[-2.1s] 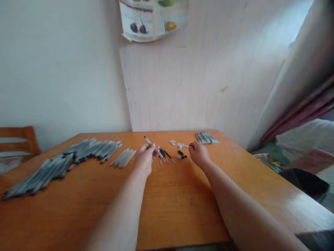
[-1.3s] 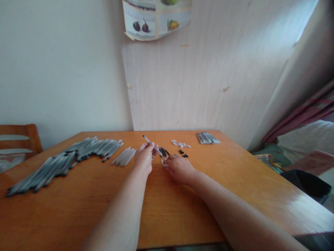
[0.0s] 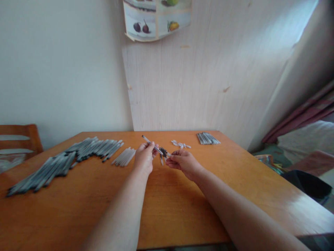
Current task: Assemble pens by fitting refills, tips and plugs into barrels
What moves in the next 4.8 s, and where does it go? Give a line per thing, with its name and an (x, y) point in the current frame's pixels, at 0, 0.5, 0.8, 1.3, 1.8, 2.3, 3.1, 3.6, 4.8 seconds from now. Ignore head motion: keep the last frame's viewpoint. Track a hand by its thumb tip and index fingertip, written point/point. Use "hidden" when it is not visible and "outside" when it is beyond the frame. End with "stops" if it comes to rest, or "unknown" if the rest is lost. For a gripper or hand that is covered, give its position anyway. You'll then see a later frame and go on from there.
left hand: (155, 143)/(153, 144) (157, 143)/(155, 145) (160, 144)/(157, 145) stops

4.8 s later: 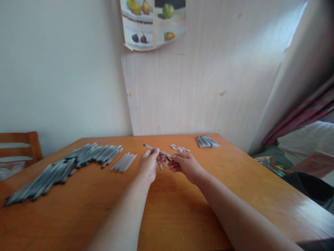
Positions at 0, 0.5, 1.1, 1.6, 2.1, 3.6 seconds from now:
clear pen with black tip: (156, 151) (158, 151) (159, 151) (159, 152) (160, 151) (163, 152)
right hand: (172, 156)/(172, 160) (172, 156)/(174, 159) (173, 155)/(175, 157) (173, 155)/(176, 155) (174, 155)/(177, 153) (176, 155)/(177, 157)

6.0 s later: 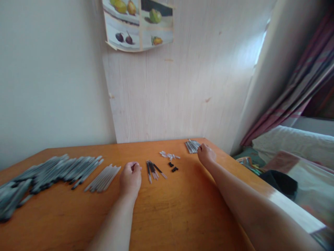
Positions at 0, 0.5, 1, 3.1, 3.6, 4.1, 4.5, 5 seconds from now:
right hand: (200, 147)/(200, 150) (199, 147)/(199, 149) (198, 150)/(199, 151) (192, 155)/(191, 156) (183, 161)/(180, 163) stops

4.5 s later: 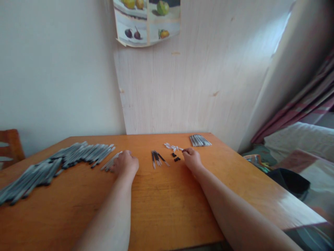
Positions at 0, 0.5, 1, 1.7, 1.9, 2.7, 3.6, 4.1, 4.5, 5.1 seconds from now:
translucent pen barrel: hidden (123, 160) (127, 159) (134, 157) (138, 154) (153, 151) (158, 153) (148, 149) (148, 149) (151, 150)
left hand: (132, 157)/(131, 154) (129, 161)/(127, 158) (129, 161)/(128, 159) (133, 159)/(133, 154) (140, 156)/(141, 153) (155, 152)/(154, 151) (157, 154)/(159, 154) (149, 150)/(150, 151) (149, 151)/(150, 152) (152, 150)/(153, 151)
right hand: (185, 153)/(182, 153) (184, 152)/(181, 153) (184, 153)/(181, 153) (182, 153)/(180, 152) (179, 154)/(177, 154) (161, 161)/(160, 162) (171, 154)/(171, 155) (167, 164)/(169, 164) (168, 163)/(169, 165) (168, 159)/(169, 163)

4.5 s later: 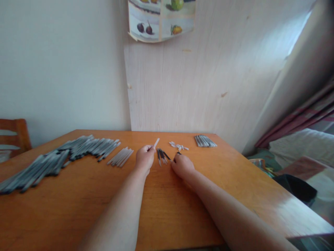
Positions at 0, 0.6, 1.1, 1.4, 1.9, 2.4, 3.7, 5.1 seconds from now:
translucent pen barrel: (154, 146) (158, 147) (157, 146) (160, 148) (167, 152) (170, 154) (171, 158) (169, 161)
black ink refill: (168, 157) (168, 151) (169, 154) (172, 147) (190, 140) (191, 142) (187, 147) (171, 160)
left hand: (155, 148)/(156, 149) (158, 147)/(160, 149) (159, 146)/(160, 146) (162, 147)/(163, 148) (169, 154)/(169, 155) (171, 156)/(170, 158) (173, 158)/(173, 160) (174, 157)/(175, 160)
right hand: (174, 162)/(174, 163) (174, 158)/(175, 162) (171, 157)/(172, 155) (178, 147)/(179, 147) (202, 136)/(202, 138) (202, 136)/(202, 137) (197, 138)/(198, 138) (181, 150)/(178, 148)

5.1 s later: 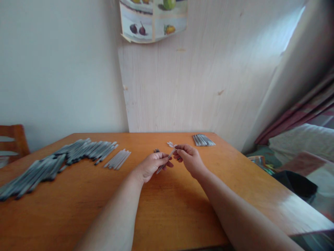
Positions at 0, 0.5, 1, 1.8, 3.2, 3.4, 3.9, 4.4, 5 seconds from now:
small black pen tip: hidden hidden (184, 156) (185, 156) (178, 152) stops
right hand: (178, 151)/(175, 149) (188, 151)/(186, 149) (184, 160)/(183, 157) (186, 158)/(185, 159) (180, 152)/(179, 150) (180, 153)/(179, 151) (179, 153)/(178, 151) (180, 152)/(179, 153) (179, 152)/(179, 155)

